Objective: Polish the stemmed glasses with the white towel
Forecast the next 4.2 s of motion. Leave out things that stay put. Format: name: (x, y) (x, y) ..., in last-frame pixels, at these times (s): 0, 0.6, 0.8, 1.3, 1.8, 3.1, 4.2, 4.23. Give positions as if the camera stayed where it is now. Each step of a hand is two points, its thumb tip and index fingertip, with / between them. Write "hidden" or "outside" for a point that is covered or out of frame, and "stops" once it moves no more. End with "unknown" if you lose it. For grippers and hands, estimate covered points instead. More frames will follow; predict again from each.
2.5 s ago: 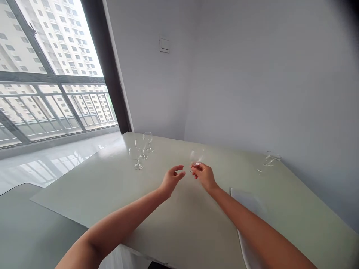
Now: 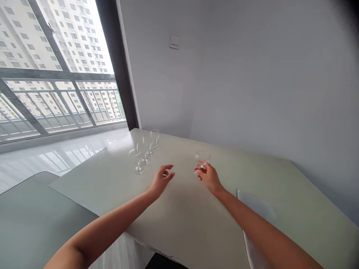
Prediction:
white towel: (258, 217) (258, 217) (258, 217) (267, 241) (211, 199) (299, 183) (267, 246) (279, 251)
clear stemmed glass: (202, 162) (155, 168) (138, 171) (130, 169) stops
left hand: (173, 173)/(173, 167) (160, 172)/(159, 170) (144, 174)/(143, 173) (130, 176)/(124, 169) (163, 183)/(161, 175) (170, 183)/(167, 177) stops
right hand: (198, 170)/(198, 161) (189, 180)/(186, 172) (207, 180)/(204, 174) (259, 221)/(255, 207) (196, 213)/(193, 191) (277, 180)/(283, 177) (246, 262)/(236, 231) (255, 263)/(246, 232)

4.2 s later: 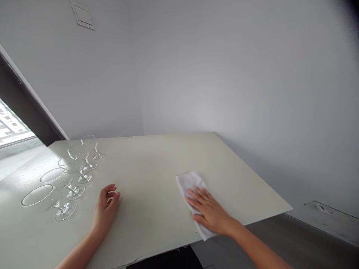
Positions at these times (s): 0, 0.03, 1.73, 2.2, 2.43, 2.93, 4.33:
white towel: (196, 200) (204, 198) (170, 161) (172, 165) (173, 162) (150, 174) (158, 176)
clear stemmed glass: (91, 147) (91, 147) (109, 146) (149, 162) (147, 163) (145, 165) (155, 167)
left hand: (119, 192)/(114, 186) (119, 192)/(114, 186) (117, 146)/(113, 146) (148, 165)/(145, 158) (146, 166)/(143, 161) (144, 168)/(142, 163) (156, 173)/(153, 170)
right hand: (195, 218)/(187, 199) (201, 214)/(194, 196) (170, 168)/(167, 165) (180, 157)/(180, 159) (181, 159)/(180, 157) (151, 174)/(147, 171) (163, 171)/(161, 175)

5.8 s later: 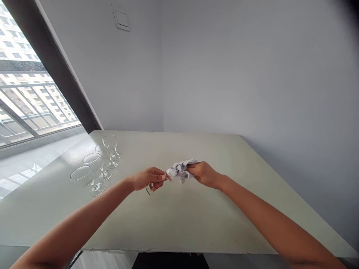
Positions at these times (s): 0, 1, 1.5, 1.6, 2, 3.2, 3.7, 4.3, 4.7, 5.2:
white towel: (183, 170) (173, 155) (171, 165) (174, 160) (169, 157) (169, 193) (169, 193) (171, 188) (161, 184) (165, 184)
clear stemmed glass: (167, 175) (170, 154) (163, 155) (156, 154) (150, 152) (209, 143) (239, 139) stops
left hand: (166, 178)/(168, 184) (169, 162)/(168, 152) (169, 156)/(173, 156) (165, 153)/(167, 156) (160, 150)/(168, 153) (176, 174)/(177, 165) (175, 179)/(177, 177) (167, 175)/(171, 170) (140, 155)/(132, 152) (125, 141)/(121, 141)
right hand: (191, 173)/(180, 174) (179, 155)/(171, 158) (171, 164)/(170, 167) (174, 166)/(172, 167) (169, 171)/(165, 162) (204, 150)/(203, 148) (232, 144)/(234, 143) (223, 148)/(221, 147) (163, 199)/(159, 186) (171, 190)/(167, 191)

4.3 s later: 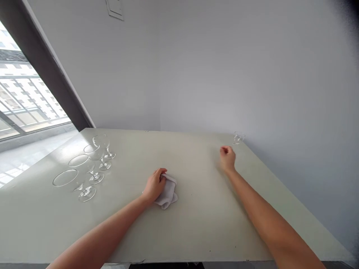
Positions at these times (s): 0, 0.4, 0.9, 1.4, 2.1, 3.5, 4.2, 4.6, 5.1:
white towel: (167, 191) (157, 187) (161, 187) (184, 176) (170, 177) (174, 176) (174, 178) (174, 176) (172, 179)
clear stemmed glass: (104, 147) (104, 147) (102, 153) (131, 145) (162, 162) (168, 165) (172, 165) (171, 165) (164, 176)
left hand: (163, 178)/(168, 172) (134, 156)/(125, 153) (119, 141)/(114, 141) (137, 148)/(132, 147) (161, 166)/(156, 154) (168, 172)/(168, 160) (168, 172)/(167, 163) (164, 170)/(165, 162) (161, 179)/(154, 184)
right hand: (221, 149)/(220, 148) (158, 204)/(155, 190) (167, 194)/(162, 196) (189, 160)/(186, 166) (168, 170)/(162, 166) (174, 170)/(173, 174) (179, 161)/(176, 165) (177, 165)/(176, 168) (172, 190)/(162, 184)

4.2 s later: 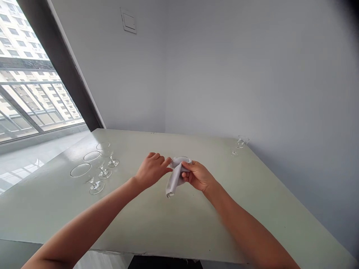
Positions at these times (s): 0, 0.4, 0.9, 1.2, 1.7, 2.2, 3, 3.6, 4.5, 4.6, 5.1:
white towel: (177, 176) (177, 174) (174, 176) (189, 161) (178, 160) (188, 156) (178, 176) (173, 162) (166, 194) stops
clear stemmed glass: (175, 163) (174, 163) (167, 172) (165, 173) (169, 171) (182, 160) (174, 157) (170, 153) (163, 146) (161, 145) (198, 149)
left hand: (172, 170)/(170, 162) (168, 168)/(169, 161) (165, 175)/(158, 181) (165, 174)/(164, 180) (168, 174)/(165, 178) (180, 166)/(178, 152) (180, 161)/(178, 152) unknown
right hand: (182, 160)/(179, 164) (180, 163)/(179, 167) (175, 186)/(166, 180) (196, 168)/(184, 163) (174, 174)/(167, 168) (198, 150)/(188, 149) (181, 162)/(176, 166) (174, 176)/(167, 176) (172, 172)/(172, 176) (175, 170)/(174, 168) (193, 156)/(192, 155)

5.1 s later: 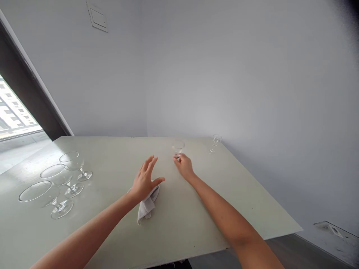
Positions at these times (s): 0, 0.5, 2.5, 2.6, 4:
white towel: (148, 204) (148, 204) (162, 171) (161, 171) (159, 182)
clear stemmed glass: (178, 151) (205, 144) (202, 142) stops
clear stemmed glass: (75, 165) (75, 165) (76, 164) (85, 163) (153, 166)
left hand: (162, 177)/(158, 159) (151, 183)/(154, 181) (95, 164)/(80, 163) (100, 161)/(93, 161) (150, 169)/(153, 162)
right hand: (175, 159)/(174, 157) (200, 148)/(201, 148) (163, 176)/(162, 171) (163, 175)/(163, 175) (159, 168)/(157, 171)

